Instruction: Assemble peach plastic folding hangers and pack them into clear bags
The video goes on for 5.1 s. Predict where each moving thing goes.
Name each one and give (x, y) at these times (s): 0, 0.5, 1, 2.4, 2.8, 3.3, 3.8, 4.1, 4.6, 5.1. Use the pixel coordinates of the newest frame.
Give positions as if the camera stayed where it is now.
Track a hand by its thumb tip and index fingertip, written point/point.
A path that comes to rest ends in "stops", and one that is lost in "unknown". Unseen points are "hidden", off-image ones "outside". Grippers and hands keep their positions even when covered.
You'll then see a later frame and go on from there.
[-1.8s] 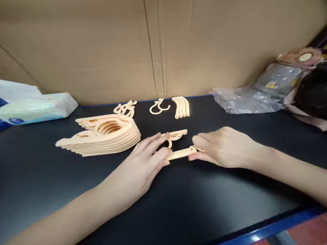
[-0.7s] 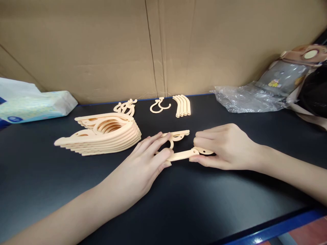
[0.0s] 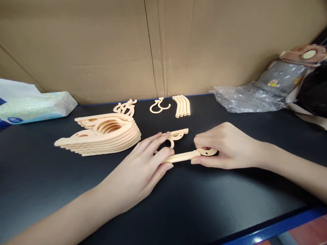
peach folding hanger: (176, 149) (173, 150) (171, 147) (173, 148) (172, 149) (173, 149) (174, 147) (174, 149) (180, 153) (181, 154)
left hand: (169, 164)/(173, 157) (172, 167)/(173, 153) (170, 162)/(169, 154) (169, 163)/(172, 142) (170, 165)/(169, 132) (171, 165)/(168, 132) (170, 164)/(174, 135) (171, 167)/(175, 137) (162, 155)/(178, 142) (172, 164)/(176, 138)
right hand: (192, 159)/(209, 156) (198, 167)/(198, 165) (202, 148)/(202, 154) (197, 164)/(181, 156) (198, 169)/(180, 164) (197, 163)/(181, 161) (194, 149)/(183, 146) (194, 146)/(183, 147) (196, 137)/(189, 140) (190, 175)/(173, 144)

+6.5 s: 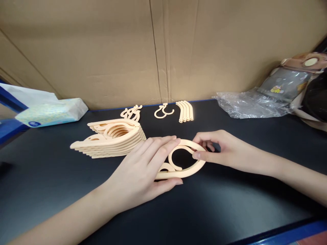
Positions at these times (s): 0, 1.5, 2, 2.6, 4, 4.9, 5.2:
peach folding hanger: (177, 159) (179, 160) (108, 125) (108, 128) (110, 129) (107, 129) (107, 129)
left hand: (179, 176)/(179, 142) (173, 173)/(183, 140) (113, 134)/(118, 108) (113, 139)/(121, 116) (110, 143)/(112, 112) (166, 185)/(178, 162) (166, 182)/(178, 164)
right hand: (191, 157)/(196, 158) (197, 135)/(199, 159) (188, 145)/(189, 154) (188, 147)/(190, 156) (189, 150)/(191, 158) (191, 138)/(186, 136) (194, 126)/(187, 112)

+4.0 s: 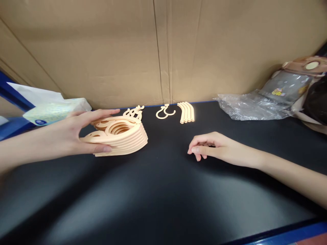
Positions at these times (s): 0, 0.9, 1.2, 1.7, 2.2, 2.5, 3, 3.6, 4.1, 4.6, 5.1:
curved peach hanger arm: (189, 111) (189, 111) (189, 111) (192, 110) (203, 113) (207, 111) (188, 146) (188, 154) (189, 162) (189, 164) (190, 165)
curved peach hanger arm: (192, 110) (192, 110) (192, 110) (195, 108) (204, 110) (209, 108) (189, 141) (188, 149) (188, 157) (189, 158) (189, 160)
left hand: (113, 142)/(116, 112) (167, 183)/(179, 161) (166, 181)/(178, 163) (166, 181)/(178, 163) (166, 180)/(178, 163) (165, 181)/(179, 165) (161, 169)/(176, 155) (163, 173)/(176, 161) (163, 176)/(173, 174) (166, 177)/(176, 175) (165, 178)/(174, 177)
right hand: (190, 150)/(191, 158) (191, 138)/(187, 137) (195, 127)/(188, 113) (195, 125)/(195, 119) (208, 117)/(212, 119) (218, 117)/(220, 116) (201, 147)/(211, 145) (199, 155)/(207, 155) (200, 167)/(211, 159) (200, 170)/(212, 161) (201, 173)/(213, 161)

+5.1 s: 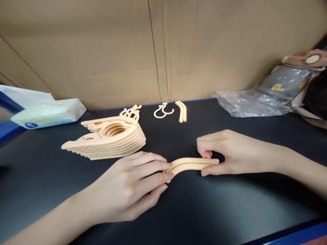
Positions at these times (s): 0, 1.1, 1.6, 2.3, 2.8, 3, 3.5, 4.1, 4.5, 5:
peach hanger hook: (157, 112) (156, 112) (162, 142) (164, 148) stops
notched peach hanger end piece: hidden hidden hidden hidden (135, 112) (137, 113) (141, 113) (159, 114) (160, 116) (196, 139)
notched peach hanger end piece: hidden hidden hidden hidden (134, 112) (135, 112) (140, 112) (161, 116) (161, 117) (157, 117)
left hand: (165, 182)/(174, 180) (160, 176)/(173, 172) (162, 179)/(176, 163) (166, 180)/(173, 163) (165, 182)/(173, 163) (165, 181)/(174, 163) (164, 180)/(172, 164) (165, 181)/(173, 166) (165, 184)/(172, 168) (164, 182)/(169, 164)
right hand: (202, 174)/(214, 162) (164, 125)/(159, 125) (180, 145)/(170, 152) (162, 112)/(157, 113) (140, 106)/(135, 107) (140, 107)/(141, 109) (146, 107)/(146, 109) (170, 104)/(173, 108) (173, 113)/(171, 114) (217, 134)/(205, 135)

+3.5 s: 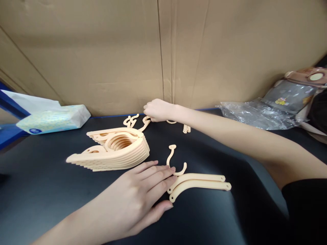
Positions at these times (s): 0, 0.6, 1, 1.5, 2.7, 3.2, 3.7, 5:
notched peach hanger end piece: (146, 122) (166, 126) (167, 128) (203, 155) (198, 158) stops
notched peach hanger end piece: (145, 121) (166, 127) (167, 128) (165, 131) (166, 128) (164, 123) (198, 150) (196, 150)
right hand: (151, 115)/(150, 117) (176, 115)/(178, 118) (178, 124)/(176, 125) (223, 149)/(211, 148) (180, 124)/(180, 123) (168, 120)/(171, 121) (206, 145)/(207, 147) (203, 146)/(203, 148)

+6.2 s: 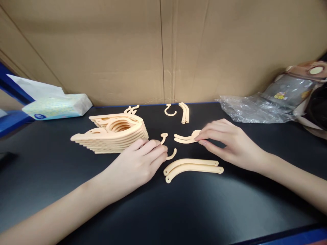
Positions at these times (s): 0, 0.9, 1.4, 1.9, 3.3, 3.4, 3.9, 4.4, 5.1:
curved peach hanger arm: (193, 168) (193, 168) (193, 168) (193, 168) (195, 166) (195, 168) (198, 169) (169, 176) (174, 156)
peach hanger hook: (164, 146) (180, 162) (184, 149) (188, 139) (198, 129) (197, 129) (194, 133) (196, 136) (195, 137)
left hand: (159, 155)/(165, 155) (165, 178)/(174, 175) (183, 172)/(174, 166) (180, 149)/(181, 142) (181, 171)/(174, 169) (181, 171)/(174, 169) (179, 163)/(179, 164) (179, 149)/(185, 162) (181, 162)/(175, 157)
right hand: (202, 141)/(194, 143) (195, 155)/(185, 149) (202, 151)/(202, 157) (200, 156)/(193, 155) (198, 140)/(199, 140) (197, 141)/(199, 140) (196, 144)/(198, 143) (194, 147)/(192, 142) (193, 147)/(194, 145)

